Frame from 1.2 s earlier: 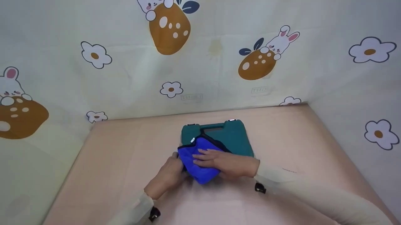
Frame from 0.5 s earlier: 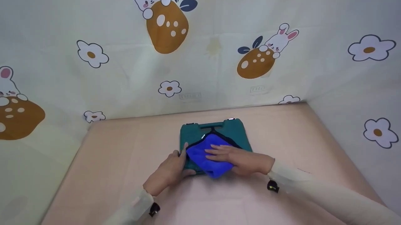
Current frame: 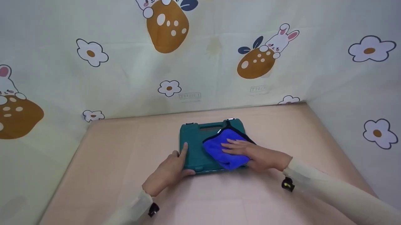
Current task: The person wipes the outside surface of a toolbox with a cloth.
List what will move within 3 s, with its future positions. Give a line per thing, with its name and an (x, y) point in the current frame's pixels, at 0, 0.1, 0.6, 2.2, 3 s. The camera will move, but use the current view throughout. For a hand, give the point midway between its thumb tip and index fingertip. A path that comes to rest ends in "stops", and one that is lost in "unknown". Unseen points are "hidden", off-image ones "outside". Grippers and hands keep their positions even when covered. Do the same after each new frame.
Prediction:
blue cloth with black trim: (227, 148) (228, 146) (231, 131) (231, 119) (290, 101)
right hand: (230, 157) (232, 156) (230, 141) (231, 123) (289, 115)

